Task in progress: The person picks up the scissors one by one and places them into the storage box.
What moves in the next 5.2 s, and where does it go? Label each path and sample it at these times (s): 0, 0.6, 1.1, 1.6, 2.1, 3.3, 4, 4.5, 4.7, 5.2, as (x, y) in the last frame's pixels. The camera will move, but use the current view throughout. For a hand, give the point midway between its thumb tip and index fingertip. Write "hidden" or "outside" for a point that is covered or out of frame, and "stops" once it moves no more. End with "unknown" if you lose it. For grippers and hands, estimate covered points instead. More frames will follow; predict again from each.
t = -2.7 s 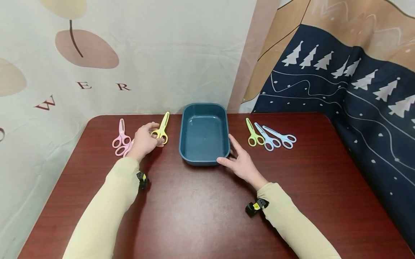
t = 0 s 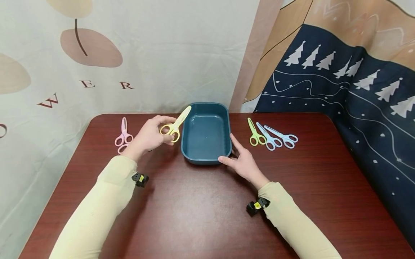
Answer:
yellow scissors: (176, 125) (183, 126) (189, 128) (194, 131) (200, 137) (206, 147) (207, 151) stops
left hand: (170, 130) (176, 131) (182, 133) (184, 136) (188, 139) (194, 146) stops

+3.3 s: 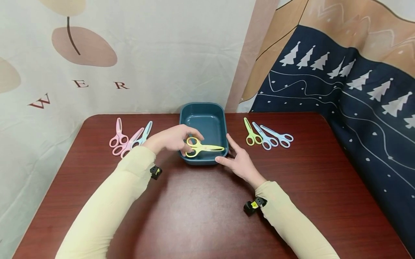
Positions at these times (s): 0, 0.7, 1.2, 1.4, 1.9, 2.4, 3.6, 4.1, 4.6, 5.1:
left hand: (191, 146) (193, 150) (192, 150) (191, 149) (191, 148) (191, 147) (179, 134) (170, 130) (159, 129) (150, 132)

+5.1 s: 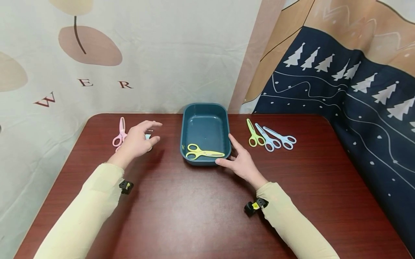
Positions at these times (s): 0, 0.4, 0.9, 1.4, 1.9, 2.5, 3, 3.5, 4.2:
left hand: (153, 131) (146, 133) (142, 136) (142, 139) (142, 141) (142, 142) (144, 141) (145, 141) (144, 138)

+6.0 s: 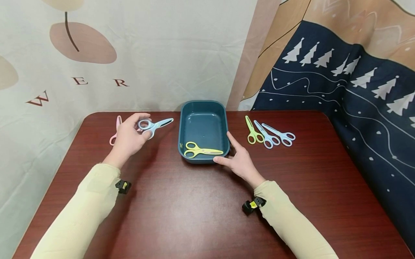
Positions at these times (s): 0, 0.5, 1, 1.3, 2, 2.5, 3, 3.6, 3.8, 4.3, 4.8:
light blue scissors: (155, 126) (157, 123) (162, 122) (165, 121) (175, 119) (182, 120) (188, 122) (194, 126) (195, 127) (198, 129) (200, 131)
left hand: (144, 124) (145, 121) (149, 120) (153, 119) (164, 117) (171, 118) (177, 120) (183, 124) (185, 124) (188, 127) (190, 128)

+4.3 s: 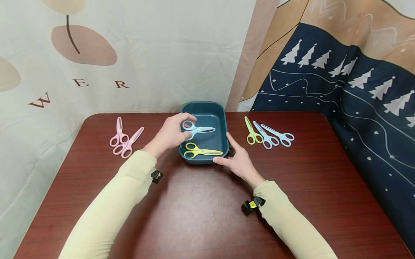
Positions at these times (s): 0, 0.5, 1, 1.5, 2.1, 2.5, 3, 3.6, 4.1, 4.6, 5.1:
light blue scissors: (198, 129) (199, 132) (200, 132) (201, 135) (201, 139) (203, 142) (202, 144) stops
left hand: (188, 128) (190, 129) (191, 130) (192, 134) (193, 138) (195, 140) (194, 144) (193, 145) (192, 143) (191, 140) (185, 131)

